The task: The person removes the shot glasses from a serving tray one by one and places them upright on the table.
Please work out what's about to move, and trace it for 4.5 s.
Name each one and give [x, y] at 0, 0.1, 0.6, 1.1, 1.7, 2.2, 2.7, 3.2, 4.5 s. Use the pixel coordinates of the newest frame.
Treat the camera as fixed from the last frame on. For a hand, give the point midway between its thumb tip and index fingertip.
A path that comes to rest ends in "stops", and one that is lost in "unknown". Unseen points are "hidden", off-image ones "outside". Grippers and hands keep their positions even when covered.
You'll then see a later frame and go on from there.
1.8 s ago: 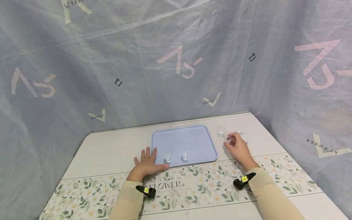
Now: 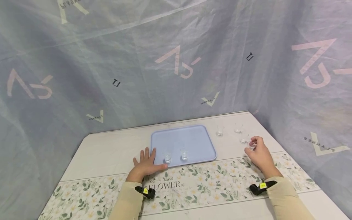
clear shot glass: [184, 155] [184, 155] [184, 155] [184, 155] [184, 155] [184, 155] [184, 154] [184, 153] [205, 143]
right hand: [251, 144] [251, 143] [247, 135] [221, 130] [202, 140] [189, 146] [183, 151] [183, 153] [204, 143]

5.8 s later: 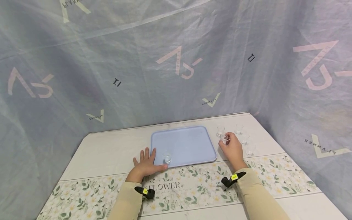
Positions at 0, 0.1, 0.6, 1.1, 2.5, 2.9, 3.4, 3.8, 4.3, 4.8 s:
right hand: [224, 138] [225, 138] [226, 139] [227, 139] [221, 134] [221, 135] [214, 135] [206, 137] [186, 145] [170, 151]

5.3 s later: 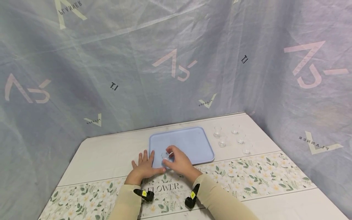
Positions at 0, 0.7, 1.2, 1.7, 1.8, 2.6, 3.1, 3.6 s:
clear shot glass: [166, 158] [169, 155] [185, 150] [204, 148] [208, 147] [225, 147] stops
right hand: [165, 156] [169, 155] [184, 150] [204, 148] [208, 148] [225, 146] stops

